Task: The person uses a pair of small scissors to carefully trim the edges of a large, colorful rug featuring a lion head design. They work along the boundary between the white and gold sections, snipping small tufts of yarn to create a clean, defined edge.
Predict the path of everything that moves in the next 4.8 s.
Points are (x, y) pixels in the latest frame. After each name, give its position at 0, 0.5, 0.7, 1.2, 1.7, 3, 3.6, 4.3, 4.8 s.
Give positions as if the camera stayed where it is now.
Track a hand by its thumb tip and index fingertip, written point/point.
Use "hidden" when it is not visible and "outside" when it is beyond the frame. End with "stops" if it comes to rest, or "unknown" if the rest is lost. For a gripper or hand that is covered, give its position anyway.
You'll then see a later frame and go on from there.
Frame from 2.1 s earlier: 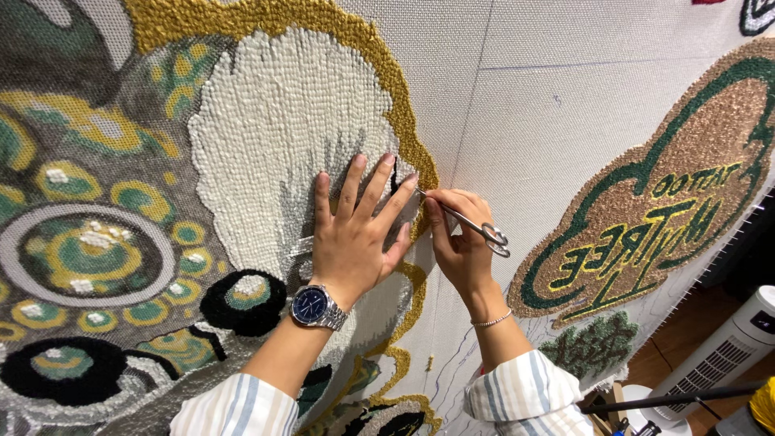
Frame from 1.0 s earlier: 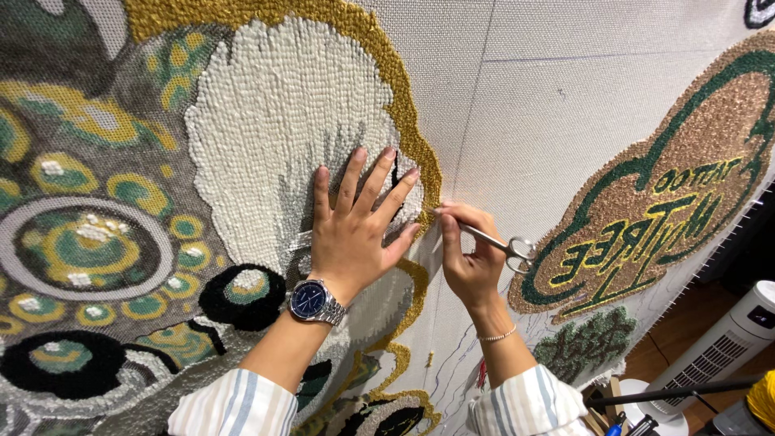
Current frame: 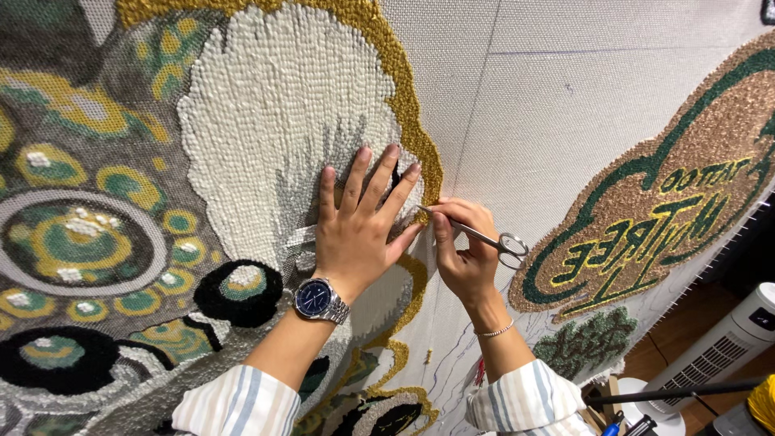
small metal scissors: (480, 236) (480, 233) (471, 227) (477, 226) (477, 231) (467, 224) (475, 227) (468, 223) (474, 227)
left hand: (420, 227)/(415, 168) (418, 225)/(415, 168) (419, 223)/(416, 165) (421, 223)/(416, 166) (419, 223)/(416, 167) (414, 212)/(414, 161) stops

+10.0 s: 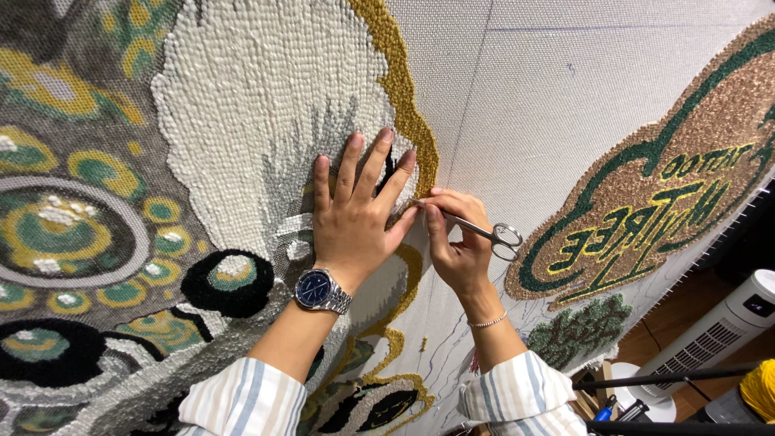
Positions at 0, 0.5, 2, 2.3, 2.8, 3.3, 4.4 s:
small metal scissors: (472, 228) (463, 223) (512, 268) (511, 298) (475, 323) (435, 408) outside
left hand: (416, 208)/(412, 156) (416, 212)/(415, 156) (407, 251)/(392, 179) (419, 277)/(415, 207) (311, 325)/(274, 251) outside/(74, 407) outside
right hand: (427, 209)/(427, 201) (424, 206)/(424, 199) (490, 257)/(480, 246) (490, 286)/(479, 275) (448, 343)/(436, 326) (414, 399)/(403, 388) outside/(349, 424)

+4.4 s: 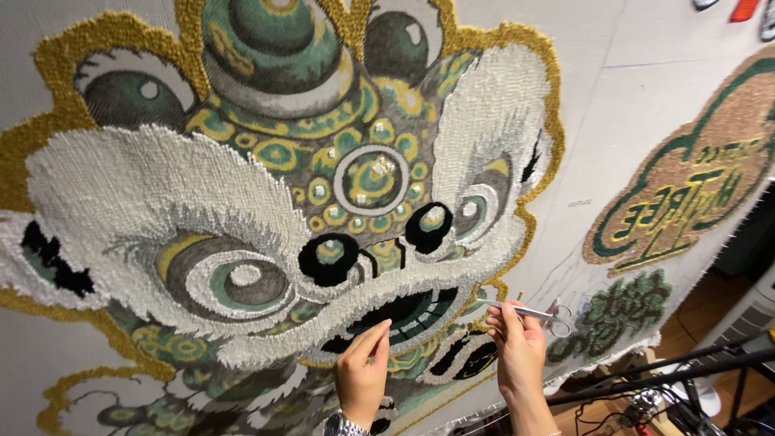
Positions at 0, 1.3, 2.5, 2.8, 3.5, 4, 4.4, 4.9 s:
small metal scissors: (532, 312) (466, 282) (313, 263) (305, 266) (301, 271) (300, 273) stops
left hand: (385, 333)/(385, 321) (351, 351)/(342, 348) (281, 265)/(265, 233) (278, 267)/(264, 234) (269, 263)/(262, 237) stops
right hand: (512, 307)/(506, 302) (445, 288)/(443, 281) (286, 264)/(284, 250) (280, 265)/(276, 252) (278, 266)/(274, 256) stops

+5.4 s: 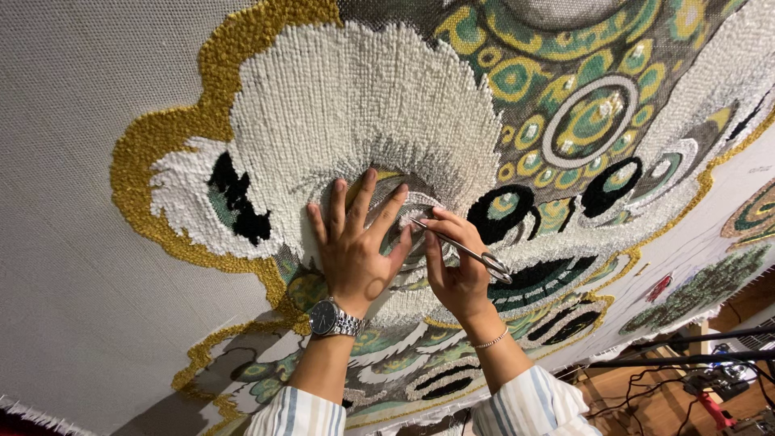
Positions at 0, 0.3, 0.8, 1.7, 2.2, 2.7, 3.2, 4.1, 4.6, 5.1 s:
small metal scissors: (464, 249) (459, 244) (461, 244) (463, 245) (471, 243) (470, 240) (465, 235) (460, 234) (461, 235) (474, 241)

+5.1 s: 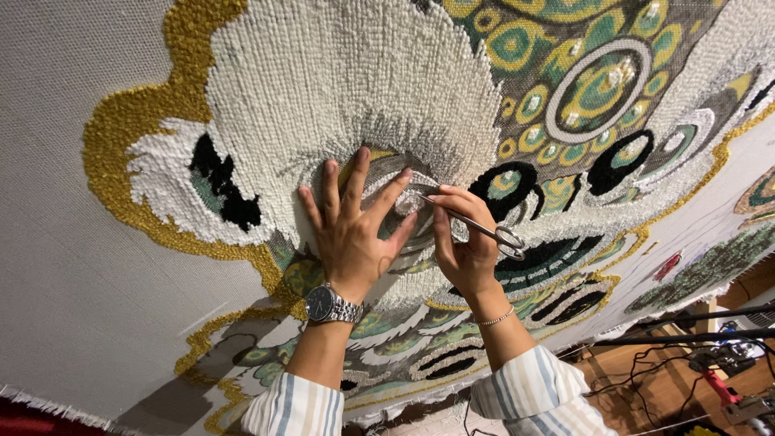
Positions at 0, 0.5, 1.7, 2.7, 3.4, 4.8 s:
small metal scissors: (476, 226) (483, 236) (466, 237) (470, 226) (473, 222) (517, 236)
left hand: (417, 217)/(407, 176) (416, 222)/(408, 176) (412, 213)/(411, 178) (411, 214)/(411, 178) (410, 217)/(409, 180) (360, 228)/(364, 182)
right hand: (438, 208)/(440, 197) (445, 217)/(447, 206) (434, 218)/(436, 210) (438, 205)/(439, 195) (434, 204)/(436, 191) (480, 222)/(479, 215)

